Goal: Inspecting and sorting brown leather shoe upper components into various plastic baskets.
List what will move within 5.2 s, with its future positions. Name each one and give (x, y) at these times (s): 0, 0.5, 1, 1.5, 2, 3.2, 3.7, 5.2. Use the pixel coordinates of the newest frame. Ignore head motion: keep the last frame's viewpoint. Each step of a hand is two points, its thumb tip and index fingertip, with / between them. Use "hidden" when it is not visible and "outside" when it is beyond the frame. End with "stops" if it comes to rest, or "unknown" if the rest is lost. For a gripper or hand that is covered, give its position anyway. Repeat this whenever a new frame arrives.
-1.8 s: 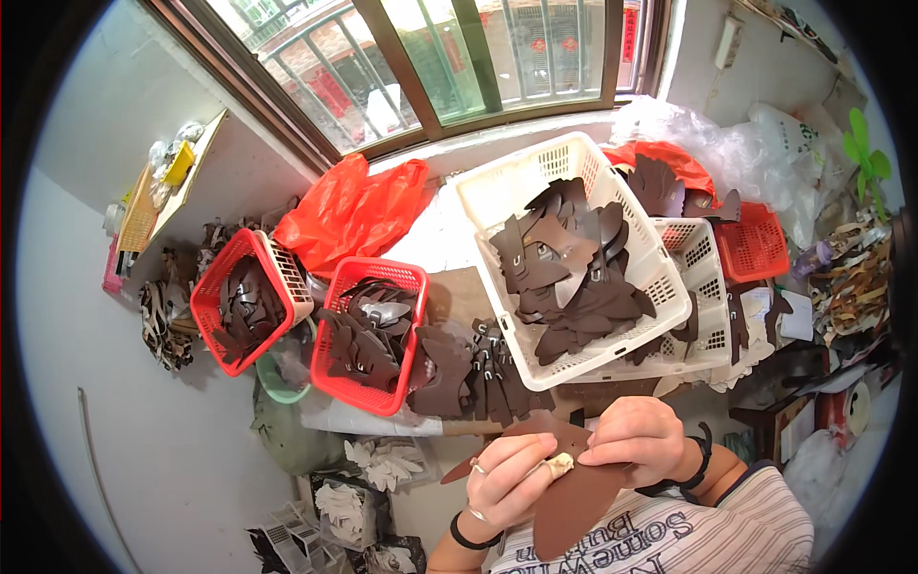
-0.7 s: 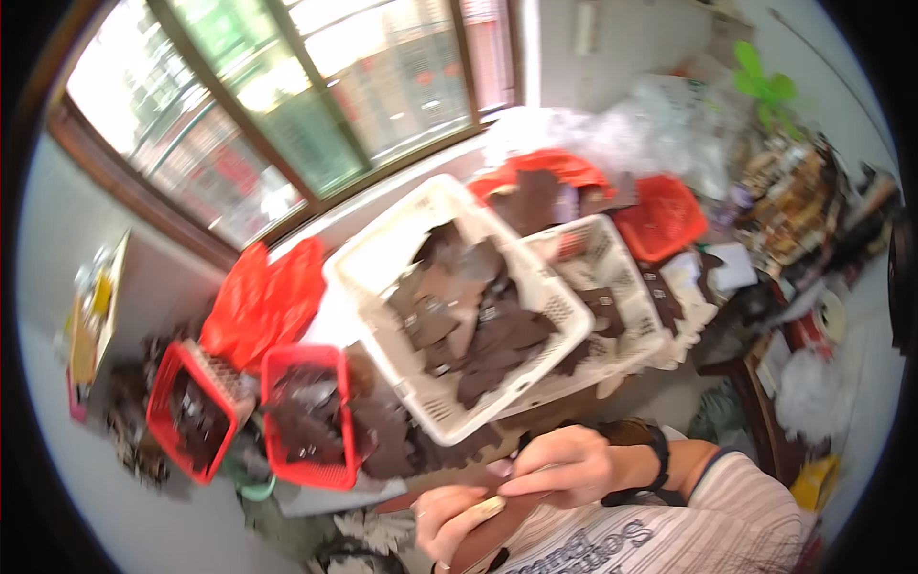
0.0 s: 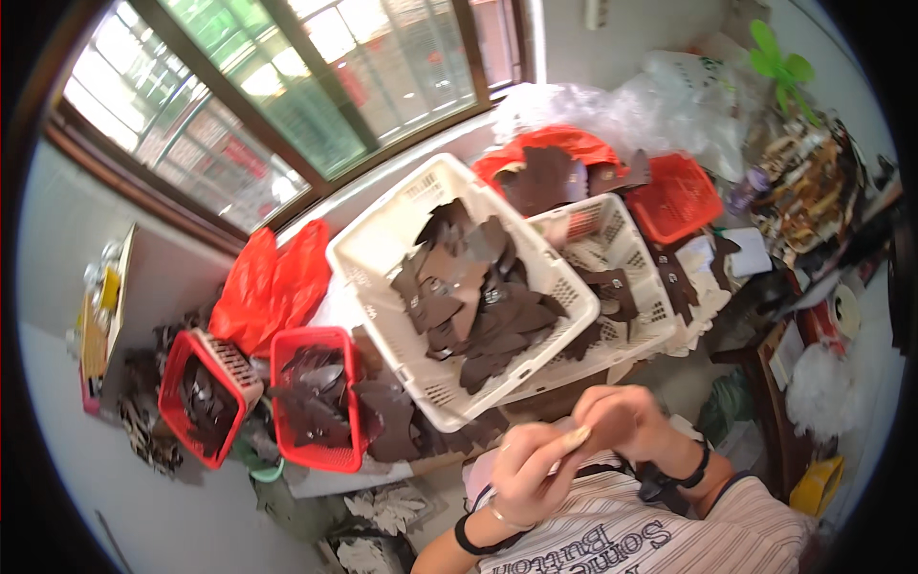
brown leather shoe upper: (591, 438) (697, 269) (681, 263) (681, 263) (681, 263) (669, 281) (607, 280) (540, 371)
brown leather shoe upper: hidden hidden hidden (451, 259) (491, 385) (438, 408) (414, 425) (495, 428)
brown leather strap with buckle: hidden hidden hidden hidden (503, 389) (428, 405) (418, 432) (495, 466)
left hand: (590, 448)/(574, 430) (443, 393)/(438, 388) (432, 363)/(427, 357) (448, 385)/(443, 374) (470, 385)/(474, 373) (398, 389)/(408, 389) (380, 422)/(389, 420) (497, 486)/(486, 472)
right hand: (586, 446)/(582, 431) (719, 258)/(718, 253) (670, 192)/(669, 177) (484, 263)/(469, 264) (500, 356)/(480, 341) (675, 285)/(675, 274) (610, 301)/(620, 288) (511, 455)/(505, 454)

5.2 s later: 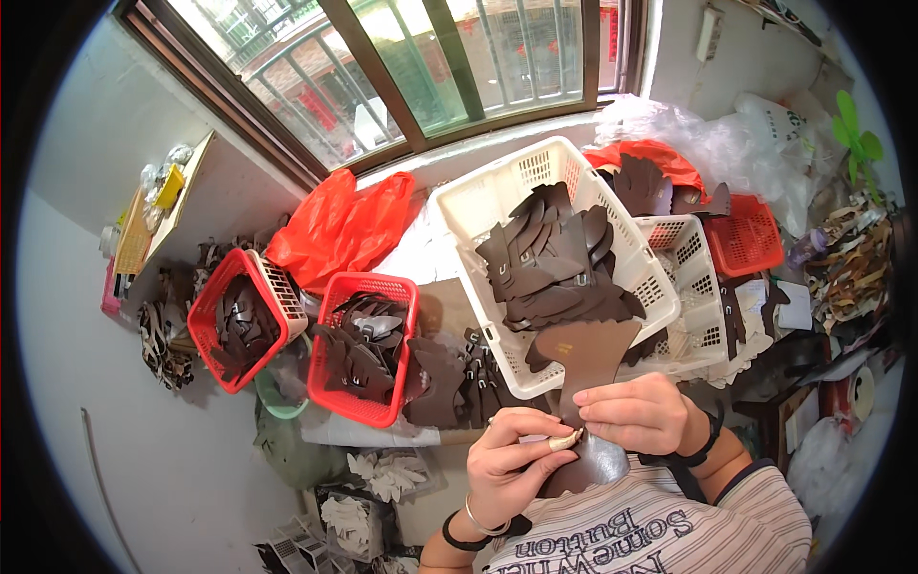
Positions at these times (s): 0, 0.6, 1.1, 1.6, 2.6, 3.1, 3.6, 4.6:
brown leather shoe upper: (588, 395) (565, 451) (565, 454) (575, 399) (514, 401) (444, 411) (434, 417) (500, 425)
brown leather strap with buckle: (579, 433) (576, 438) (573, 442) (564, 429) (547, 406) (515, 430) (501, 440) (596, 441)
left hand: (573, 455)/(570, 439) (562, 460)/(567, 438) (560, 451)/(556, 434) (550, 446)/(547, 436) (514, 407)/(528, 403) (413, 407)/(434, 421) (409, 410)/(420, 412) (507, 387)/(503, 392)
right hand: (597, 425)/(595, 421) (589, 444)/(587, 446) (595, 435)/(615, 447) (604, 426)/(619, 439) (545, 413)/(549, 367) (529, 457)/(522, 453) (494, 410)/(497, 415) (605, 427)/(598, 420)

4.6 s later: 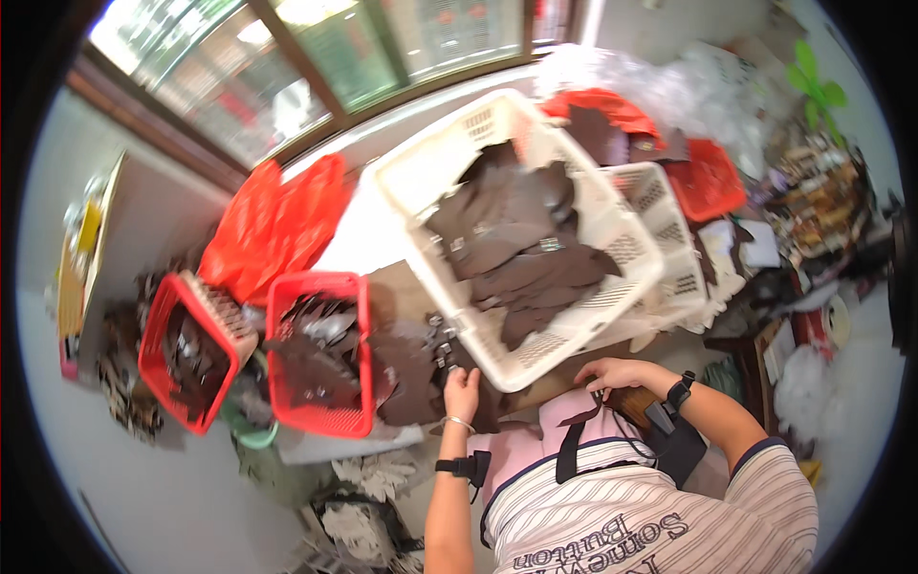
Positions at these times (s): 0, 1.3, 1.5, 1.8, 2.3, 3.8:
brown leather shoe upper: (485, 406) (486, 460) (425, 450) (478, 425) (513, 425) (532, 414)
brown leather strap with buckle: (588, 408) (489, 414) (543, 442) (524, 427) (568, 424) (575, 426)
left hand: (484, 365)/(481, 371) (463, 465)/(463, 451) (407, 457)/(407, 441) (469, 448)/(471, 429) (512, 451)/(520, 432) (555, 435)/(555, 441)
right hand: (594, 392)/(586, 385) (498, 426)/(489, 422) (543, 454)/(523, 433) (535, 434)/(525, 415) (578, 424)/(575, 404) (576, 435)/(577, 406)

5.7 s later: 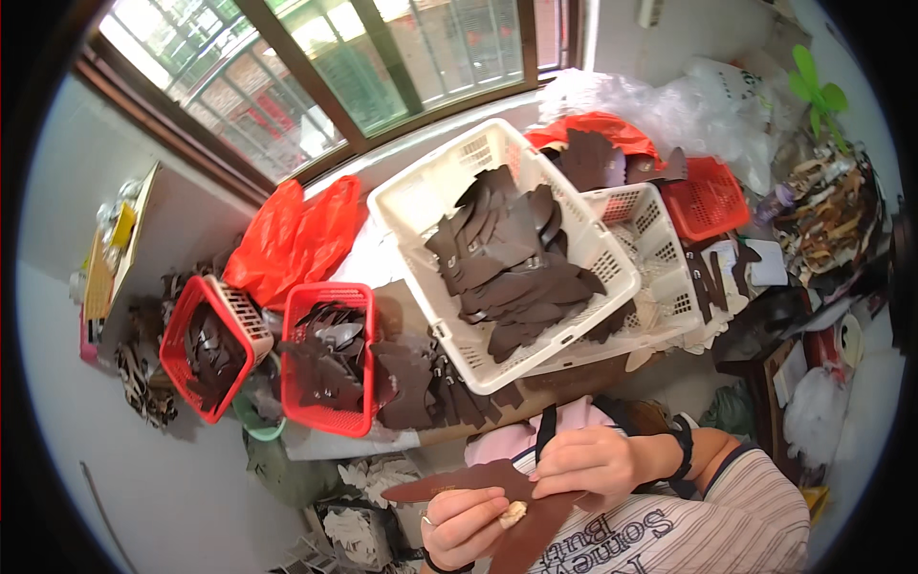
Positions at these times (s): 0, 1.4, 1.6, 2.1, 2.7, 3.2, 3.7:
brown leather shoe upper with gold stamp: hidden (492, 266) (472, 262) (509, 397) (580, 360) (578, 394) (538, 408)
left hand: (525, 506)/(520, 514) (476, 389)/(466, 381) (441, 383)/(438, 377) (515, 430)/(516, 426) (549, 367)/(548, 357) (510, 423)/(507, 415) (508, 421)/(507, 410)
right hand: (561, 484)/(540, 484) (492, 274)/(499, 252) (480, 265)/(480, 248) (564, 409)/(564, 400) (631, 311)/(630, 307) (601, 440)/(556, 368) (544, 377)/(474, 397)

